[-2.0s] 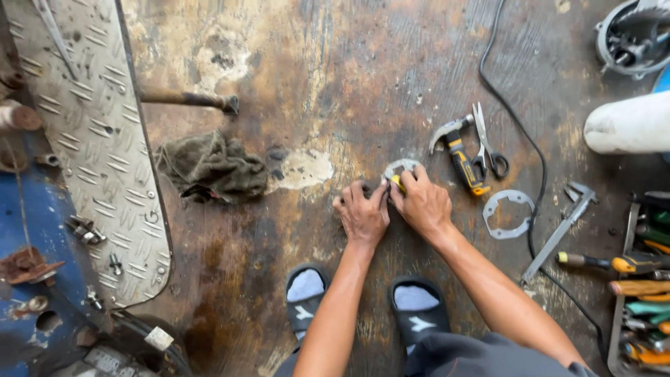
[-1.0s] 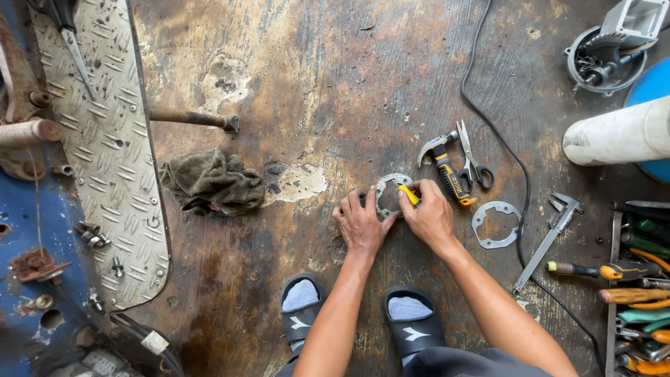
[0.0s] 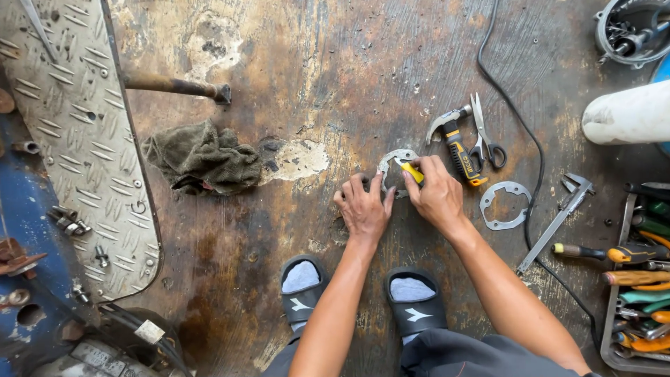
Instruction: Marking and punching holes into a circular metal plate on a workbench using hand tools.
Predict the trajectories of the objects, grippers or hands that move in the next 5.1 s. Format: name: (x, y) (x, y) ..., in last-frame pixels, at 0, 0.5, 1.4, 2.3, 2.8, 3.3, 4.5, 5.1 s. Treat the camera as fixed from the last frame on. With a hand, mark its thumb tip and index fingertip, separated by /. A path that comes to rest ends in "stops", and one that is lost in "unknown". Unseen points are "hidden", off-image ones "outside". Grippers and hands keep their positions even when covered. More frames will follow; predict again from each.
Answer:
yellow utility knife: (415, 174) (399, 175) (397, 168) (397, 167) (414, 168) (395, 168) (392, 168) (396, 162)
left hand: (394, 187)/(381, 175) (389, 185)/(381, 173) (388, 188)/(382, 176) (389, 186)/(383, 176) (394, 186)/(379, 181) (387, 180)/(382, 175) stops
right hand: (405, 174)/(413, 165) (394, 179)/(403, 178) (393, 170)/(406, 176) (394, 172)/(406, 176) (406, 166)/(417, 164) (389, 172)/(402, 173) (386, 172)/(400, 175) (391, 165)/(406, 172)

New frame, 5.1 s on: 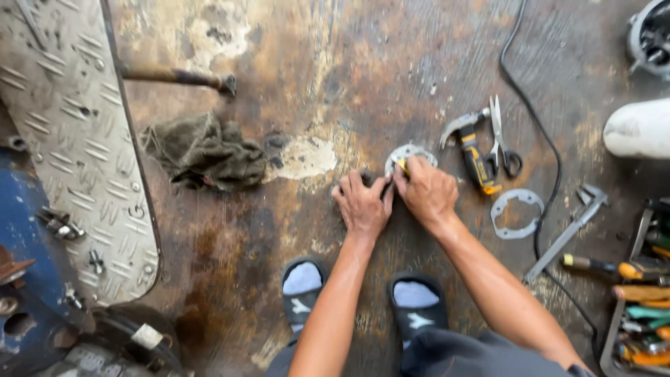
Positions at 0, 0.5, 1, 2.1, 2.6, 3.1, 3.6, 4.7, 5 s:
right hand: (398, 169)/(413, 177) (392, 173)/(408, 177) (393, 174)/(407, 178) (394, 176)/(409, 178) (406, 161)/(418, 152) (396, 162)/(408, 160) (397, 158)/(409, 159) stops

